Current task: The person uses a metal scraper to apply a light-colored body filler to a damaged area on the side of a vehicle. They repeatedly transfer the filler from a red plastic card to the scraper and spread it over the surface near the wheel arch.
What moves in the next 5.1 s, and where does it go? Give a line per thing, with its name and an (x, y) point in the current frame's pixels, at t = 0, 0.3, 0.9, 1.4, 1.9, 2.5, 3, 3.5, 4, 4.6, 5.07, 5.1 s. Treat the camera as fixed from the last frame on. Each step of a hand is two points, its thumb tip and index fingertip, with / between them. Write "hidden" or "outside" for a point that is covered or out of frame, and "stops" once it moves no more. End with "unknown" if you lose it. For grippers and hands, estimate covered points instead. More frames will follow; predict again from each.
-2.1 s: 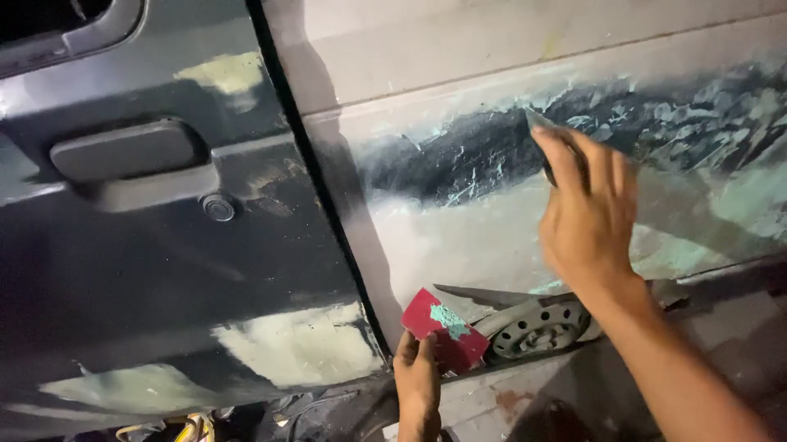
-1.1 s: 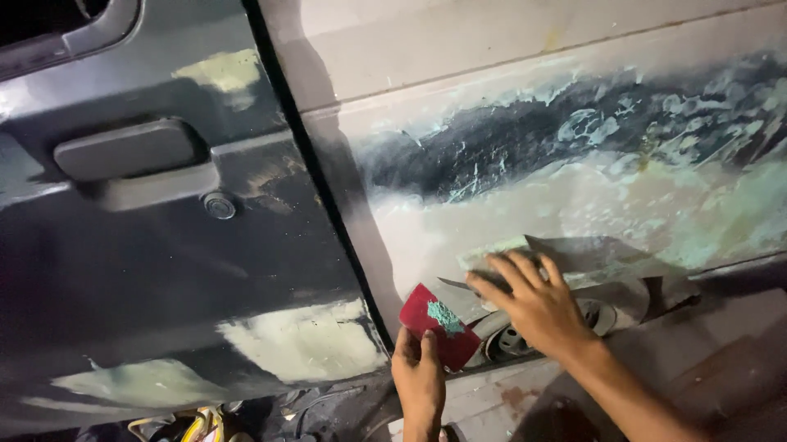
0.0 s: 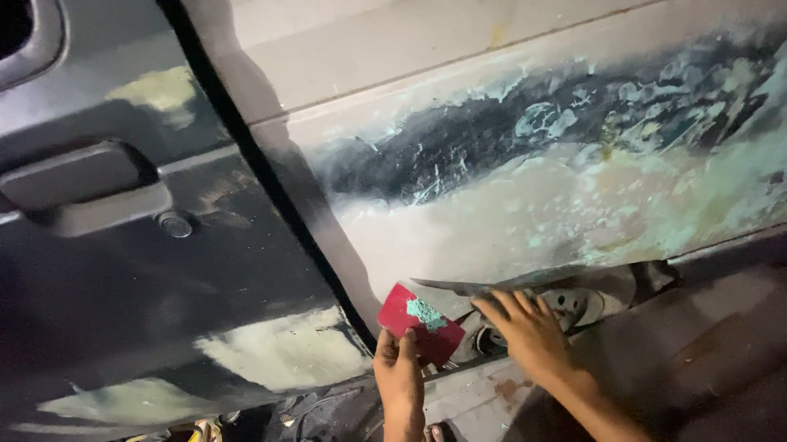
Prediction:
red plastic card: (421, 324) (429, 321) (509, 341) (481, 337) (481, 349) (465, 336) (497, 337) (467, 339) (471, 343) (506, 337) (483, 331) (480, 335)
metal scraper: (482, 302) (504, 351) (538, 354) (539, 346) (534, 311) (502, 328) (530, 352) (535, 333) (500, 338) (529, 356) (533, 330) (535, 326)
left hand: (408, 331)/(414, 325) (424, 333)/(429, 329) (489, 357)/(510, 340) (465, 358)/(487, 334) (462, 345)/(471, 334) (447, 337)/(451, 336) (483, 357)/(503, 340) (453, 342)/(470, 327) (451, 343)/(451, 341) (488, 353)/(504, 333) (444, 368)/(479, 332) (437, 375)/(474, 334)
right hand: (527, 324)/(475, 298) (512, 355)/(518, 327) (527, 326)/(509, 330) (545, 327)/(534, 326) (547, 327)/(548, 296) (541, 339)/(508, 319) (549, 343)/(540, 344) (547, 330)/(543, 324) (535, 358)/(504, 339) (534, 347)/(531, 346) (549, 330)/(546, 324) (551, 327)/(545, 321)

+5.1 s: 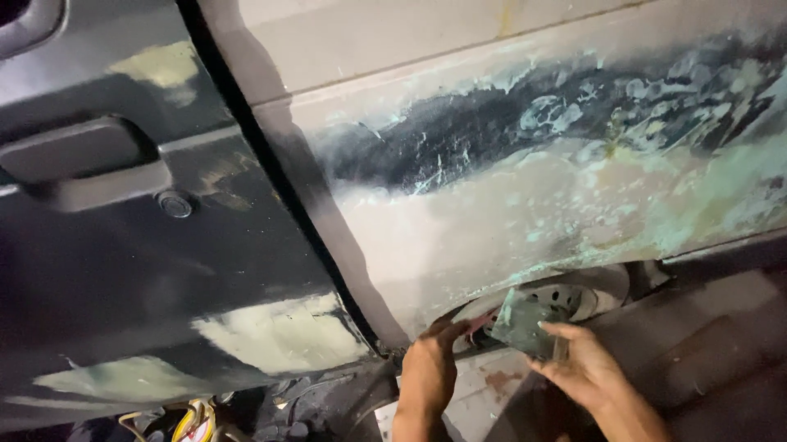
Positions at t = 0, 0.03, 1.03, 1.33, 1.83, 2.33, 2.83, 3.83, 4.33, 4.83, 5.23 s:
red plastic card: (477, 322) (474, 326) hidden hidden hidden hidden hidden (456, 325) (449, 339) stops
metal scraper: (526, 323) (529, 319) (449, 261) (433, 253) (470, 110) (452, 206) (483, 84) (510, 273) (517, 318) (518, 328) (513, 336)
left hand: (437, 357)/(473, 323) (430, 364)/(468, 325) (449, 365)/(465, 360) (463, 367)/(495, 339) (450, 366)/(483, 341) (451, 366)/(480, 341) (452, 362)/(481, 344) (435, 353)/(468, 310) (437, 324)/(445, 324) (444, 326)/(451, 323) (439, 327)/(448, 329)
right hand: (543, 324)/(540, 317) (545, 321)/(539, 314) (460, 298)/(421, 280) (453, 282)/(408, 247) (459, 149)/(431, 103) (465, 254)/(422, 230) (523, 123)/(477, 71) (527, 282)/(529, 260) (531, 316)/(534, 314) (533, 320)/(550, 303) (529, 328)/(545, 308)

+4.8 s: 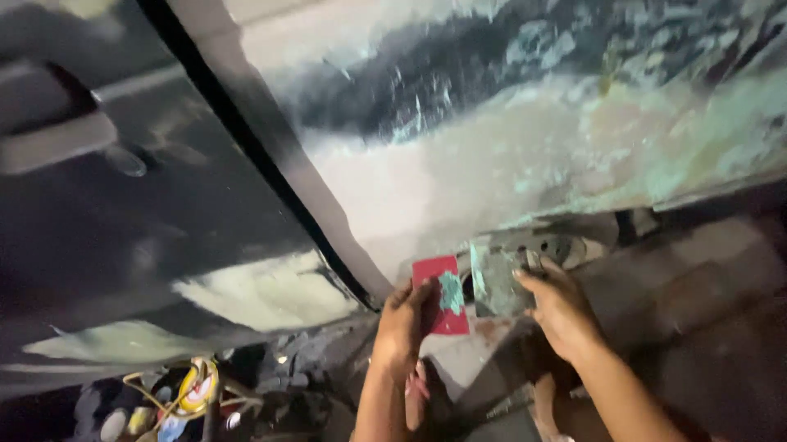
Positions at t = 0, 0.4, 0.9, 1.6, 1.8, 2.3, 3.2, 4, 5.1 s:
red plastic card: (440, 295) (436, 296) (443, 291) (454, 269) (489, 292) (468, 296) (447, 289) (460, 270) (463, 291)
metal scraper: (502, 280) (497, 288) (482, 290) (494, 297) (509, 297) (507, 287) (487, 284) (499, 291) (497, 283)
left hand: (428, 281)/(436, 278) (423, 282)/(433, 284) (428, 285)/(432, 283) (447, 289)/(452, 260) (481, 307)/(494, 284) (456, 311)/(483, 296) (431, 290)/(438, 280) (441, 290)/(463, 263) (447, 291)/(455, 286)
right hand: (516, 272)/(534, 254) (513, 280)/(530, 260) (492, 307)/(478, 291) (507, 293)/(509, 267) (513, 292)/(507, 289) (522, 282)/(510, 280) (503, 301)/(474, 278) (519, 286)/(509, 288) (503, 296)/(488, 274)

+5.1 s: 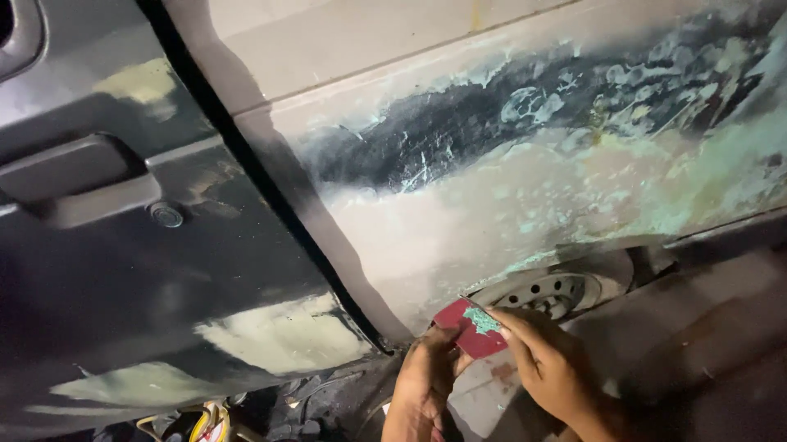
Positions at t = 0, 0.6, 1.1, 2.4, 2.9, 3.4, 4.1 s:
red plastic card: (471, 328) (454, 301) (476, 318) hidden hidden hidden hidden
metal scraper: (502, 319) (523, 320) (533, 313) (428, 176) (439, 217) (468, 113) (423, 229)
left hand: (455, 328)/(463, 324) (451, 316)/(459, 287) (456, 342)/(483, 307) (478, 366)/(487, 351) (477, 370)/(476, 361) (462, 366)/(487, 339) (465, 366)/(478, 344)
right hand: (509, 333)/(492, 310) (541, 327)/(533, 312) (551, 309)/(546, 301) (441, 218)/(398, 196) (487, 260)/(428, 214) (461, 144)/(462, 79) (461, 265)/(396, 246)

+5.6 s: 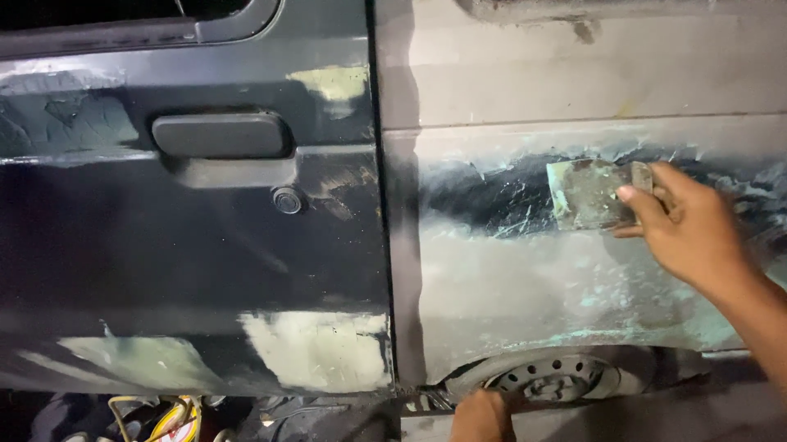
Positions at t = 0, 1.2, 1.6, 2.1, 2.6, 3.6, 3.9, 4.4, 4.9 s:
red plastic card: hidden hidden (509, 378) (507, 390) (488, 362) (505, 384) stops
metal scraper: (594, 194) (503, 315) (610, 404) (603, 391) (579, 386) (548, 387) (571, 372) (545, 400) (568, 395)
left hand: (501, 428)/(496, 422) outside/(561, 423) (496, 415)/(516, 389) (495, 401)/(492, 383) (485, 365)/(489, 354) (496, 377)/(495, 379) (492, 391)/(490, 384) (475, 376)/(478, 368) (519, 383)/(522, 373)
right hand: (621, 192)/(640, 208) (519, 335)/(498, 307) (643, 420)/(628, 418) (635, 400)/(632, 417) (603, 408)/(601, 384) (569, 395)/(578, 387) (584, 401)/(591, 381) (576, 430)/(548, 395) (567, 422)/(589, 402)

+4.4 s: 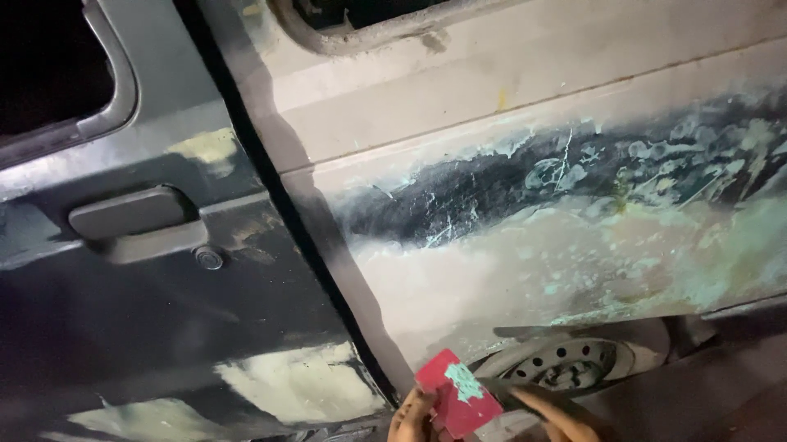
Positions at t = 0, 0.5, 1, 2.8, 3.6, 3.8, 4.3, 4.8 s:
red plastic card: (459, 393) (461, 394) (463, 396) (490, 407) (509, 397) (508, 401) (506, 397) (503, 393)
metal scraper: (514, 398) (536, 389) (551, 369) (513, 397) (559, 394) (576, 368) (471, 194) (480, 234)
left hand: (433, 388)/(440, 378) (474, 388)/(483, 376) (469, 407)/(472, 370) (476, 408)/(483, 394) (505, 423)/(509, 379) (469, 428)/(475, 396) (520, 441)/(523, 429) (503, 429)/(518, 374)
right hand: (548, 424)/(516, 392) (539, 417)/(556, 393) (553, 413)/(570, 383) (537, 434)/(519, 391) (579, 399)/(570, 397) (600, 384)/(592, 365) (510, 233)/(462, 204) (505, 272)/(451, 251)

